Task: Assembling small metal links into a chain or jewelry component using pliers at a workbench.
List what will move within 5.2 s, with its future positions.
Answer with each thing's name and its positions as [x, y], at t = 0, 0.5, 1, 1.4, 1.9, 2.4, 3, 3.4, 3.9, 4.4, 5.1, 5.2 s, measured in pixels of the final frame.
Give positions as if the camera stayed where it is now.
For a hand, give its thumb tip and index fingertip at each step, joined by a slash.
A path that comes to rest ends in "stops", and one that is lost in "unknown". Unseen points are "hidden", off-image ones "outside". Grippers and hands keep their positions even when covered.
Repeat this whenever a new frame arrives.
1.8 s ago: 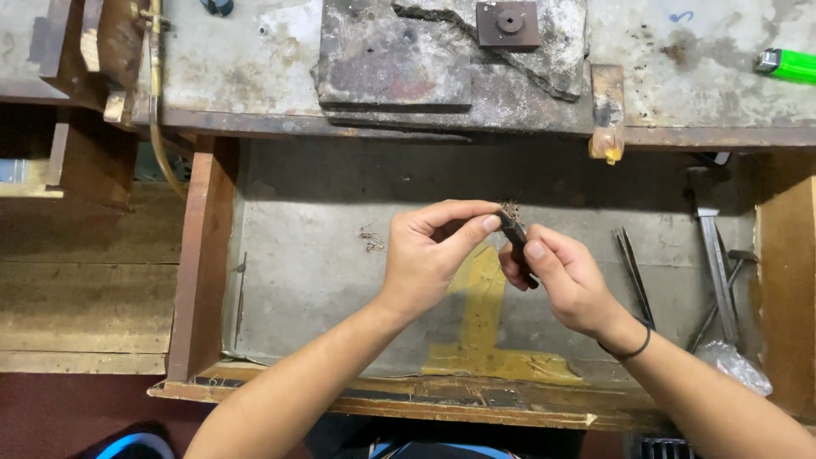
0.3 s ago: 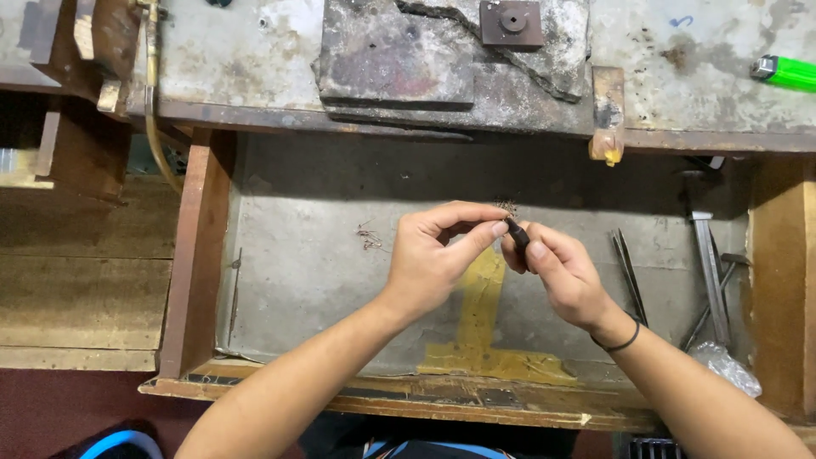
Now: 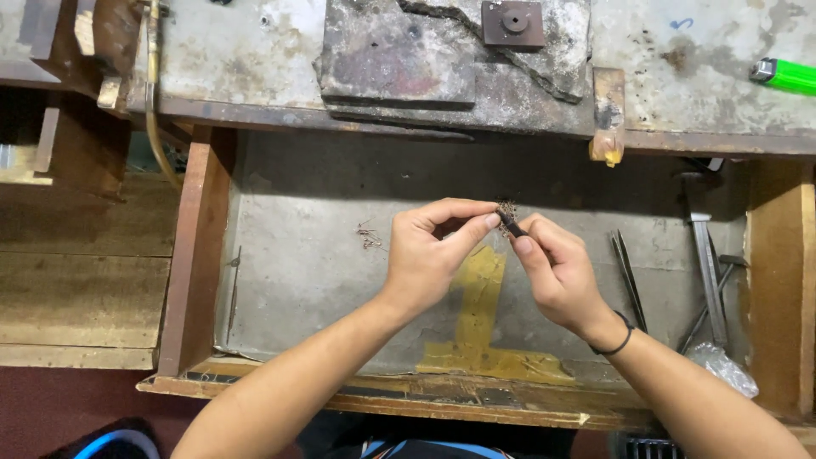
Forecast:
small dark pliers: [515, 229] [516, 239] [523, 262] [525, 277] [527, 293] [514, 284] [487, 330] [486, 322] [488, 320] [510, 232] stops
tiny copper wire link: [498, 210] [506, 216] [513, 241] [511, 263] [513, 280] hidden hidden hidden hidden hidden hidden hidden
thin copper wire pin: hidden hidden hidden hidden hidden hidden hidden hidden hidden [466, 185] [484, 212] [490, 210]
left hand: [493, 220]/[494, 206] [502, 223]/[506, 209] [505, 242]/[515, 225] [509, 266]/[520, 250] [509, 286]/[520, 272] [510, 260]/[519, 248] [463, 206]/[477, 190] [355, 216]/[366, 218] [353, 218]/[351, 216] [458, 199]/[461, 191] [481, 218]/[495, 191] [487, 225]/[495, 195]
right hand: [523, 232]/[532, 267] [533, 241]/[526, 272] [540, 254]/[546, 288] [532, 269]/[536, 306] [531, 282]/[552, 312] [510, 275]/[538, 301] [484, 339]/[518, 329] [490, 333]/[521, 323] [491, 333]/[522, 321] [509, 242]/[532, 261] [508, 238]/[530, 268] [510, 235]/[529, 267]

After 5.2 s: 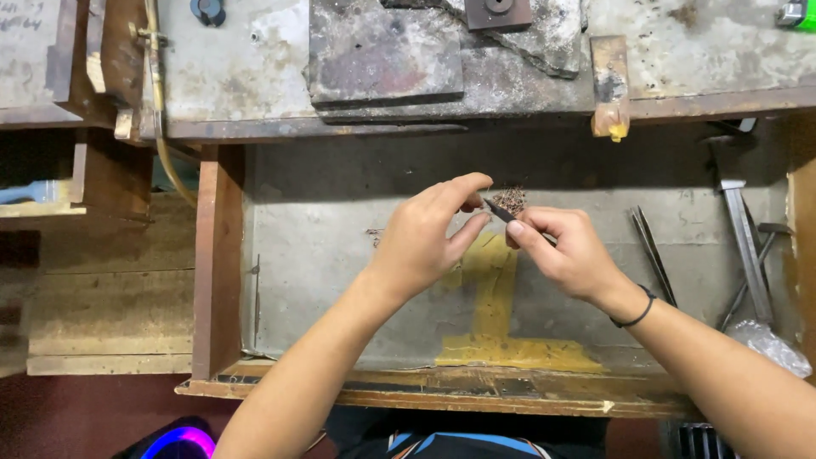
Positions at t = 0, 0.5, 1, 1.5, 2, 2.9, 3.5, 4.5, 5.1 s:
small dark pliers: [509, 218] [516, 208] [513, 209] [511, 210] [510, 209] [517, 204] [522, 202] [531, 202] [549, 193]
thin copper wire pin: [486, 199] [496, 186] [488, 186] [487, 189] [488, 189] [489, 190] [495, 190] [500, 191] hidden
left hand: [483, 214]/[487, 183] [491, 209]/[491, 189] [484, 201]/[482, 188] [484, 201]/[483, 187] [480, 200]/[478, 188] [486, 205]/[479, 186] [490, 206]/[489, 183] [504, 221]/[496, 187] [497, 232]/[512, 178]
right hand: [509, 222]/[532, 253] [520, 212]/[542, 246] [511, 216]/[536, 237] [510, 217]/[536, 242] [508, 215]/[534, 241] [519, 209]/[541, 239] [522, 209]/[538, 228] [531, 206]/[549, 226] [513, 214]/[541, 235]

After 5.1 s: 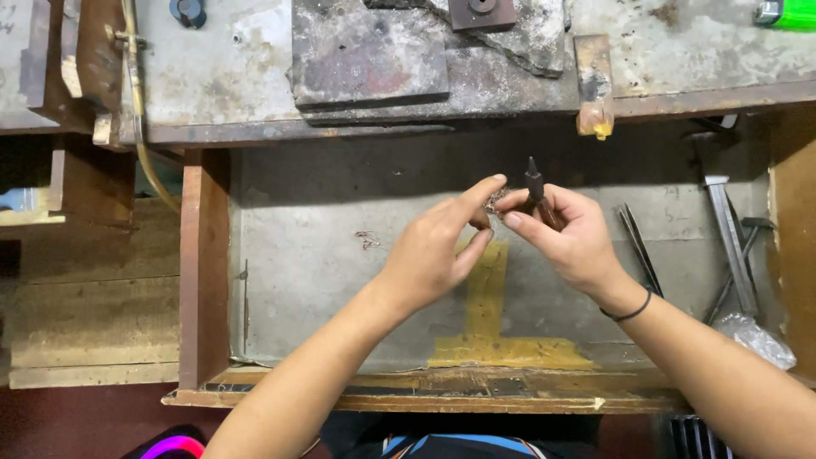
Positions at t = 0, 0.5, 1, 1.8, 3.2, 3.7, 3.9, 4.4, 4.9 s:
small dark pliers: [537, 194] [531, 200] [522, 209] [522, 208] [505, 214] [508, 212] [503, 222] [504, 237] [503, 235]
thin copper wire pin: hidden hidden [494, 222] [495, 221] [484, 201] [480, 200] [487, 201] [488, 207] [489, 207]
left hand: [486, 233]/[500, 179] [487, 220]/[483, 191] [491, 224]/[495, 208] [492, 225]/[496, 209] [478, 207]/[477, 191] stops
right hand: [501, 215]/[530, 236] [497, 223]/[501, 218] [485, 231]/[491, 230] [490, 231]/[494, 230] [506, 214]/[529, 248] [506, 215]/[531, 244] [512, 224]/[522, 258] [516, 233]/[480, 264] [518, 232]/[487, 269]

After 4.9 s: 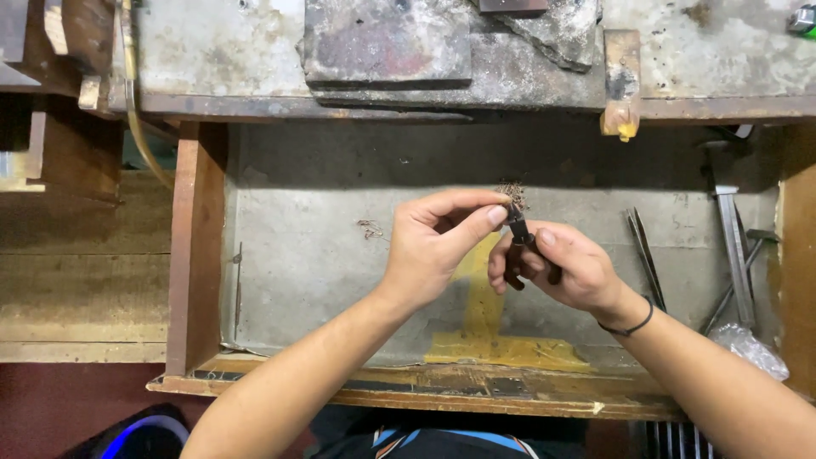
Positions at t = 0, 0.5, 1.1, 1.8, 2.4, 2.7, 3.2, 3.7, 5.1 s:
thin copper wire pin: [509, 205] [500, 201] [504, 203] [505, 203] [506, 207] [511, 212] [506, 211] [513, 210] [519, 218]
left hand: [501, 208]/[503, 191] [497, 208]/[495, 190] [503, 213]/[500, 195] [506, 210]/[506, 194] [500, 219]/[498, 200] [503, 221]/[506, 205] [501, 222]/[500, 209] [507, 222]/[514, 204] [508, 223]/[514, 208]
right hand: [537, 233]/[500, 269] [537, 230]/[540, 267] [530, 236]/[530, 272] [532, 232]/[529, 269] [531, 234]/[528, 264] [539, 235]/[541, 275] [528, 235]/[539, 265] [537, 236]/[527, 273] [541, 240]/[544, 277]

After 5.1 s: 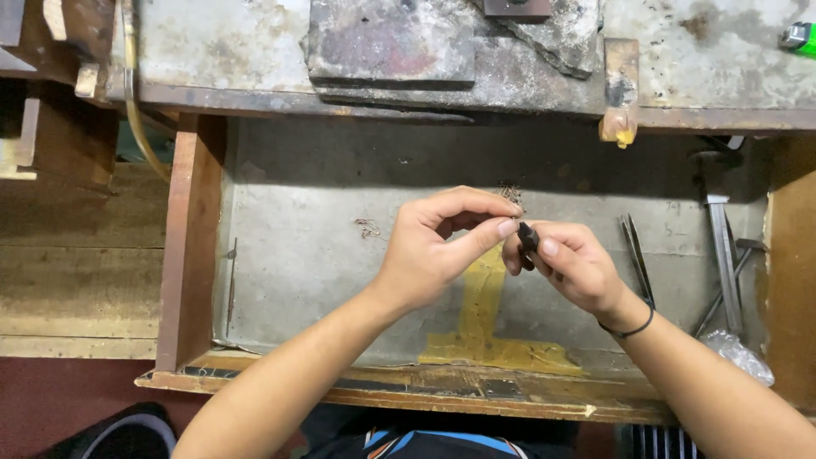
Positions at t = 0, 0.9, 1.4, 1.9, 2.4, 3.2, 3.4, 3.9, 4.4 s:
small dark pliers: [529, 241] [531, 286] [537, 309] [532, 223] [520, 226] [516, 225] [515, 203] [531, 198] [535, 190]
thin copper wire pin: [520, 219] [516, 270] [518, 301] [513, 208] [505, 202] [500, 197] hidden hidden hidden
left hand: [510, 223]/[516, 209] [513, 271]/[523, 256] [515, 302]/[528, 284] [506, 219]/[511, 206] [501, 209]/[505, 202] [495, 202]/[500, 199] [480, 194]/[489, 175] [361, 201]/[365, 194] [346, 217]/[359, 217]
right hand: [540, 242]/[542, 279] [535, 279]/[561, 305] [541, 296]/[573, 314] [548, 228]/[550, 264] [529, 230]/[533, 269] [527, 225]/[538, 268] [523, 208]/[530, 248] [541, 207]/[549, 224] [542, 199]/[554, 217]

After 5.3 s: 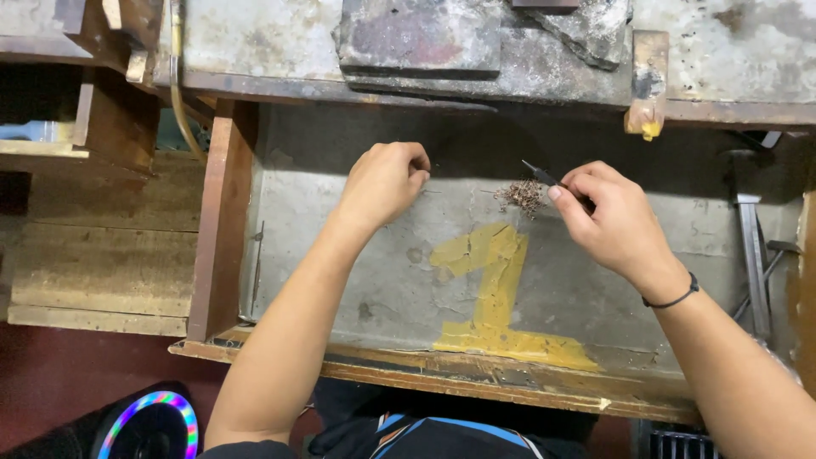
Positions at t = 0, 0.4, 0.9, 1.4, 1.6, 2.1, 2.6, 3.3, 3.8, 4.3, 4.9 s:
small dark pliers: [548, 181] [547, 180] [544, 182] [544, 184] [542, 184] [542, 185] [540, 186] [541, 187] [539, 186] [534, 194] [535, 192]
thin copper wire pin: hidden hidden hidden hidden hidden hidden hidden [433, 176] [445, 165] [427, 173] [450, 211]
left hand: [409, 174]/[424, 180] [417, 166]/[427, 173] [406, 171]/[425, 170] [411, 182]/[422, 188] [408, 191]/[422, 198] [412, 185]/[418, 187] [412, 179]/[415, 184] [422, 176]/[425, 179] [436, 164]/[436, 154] [416, 172]/[420, 176] [446, 205]/[444, 213]
right hand: [557, 192]/[565, 205] [557, 193]/[567, 204] [555, 194]/[562, 204] [552, 195]/[561, 207] [552, 196]/[561, 209] [549, 192]/[563, 215] [548, 194]/[565, 217] [547, 195]/[564, 218] [548, 195]/[564, 218] [542, 203]/[559, 224] [542, 203]/[562, 224]

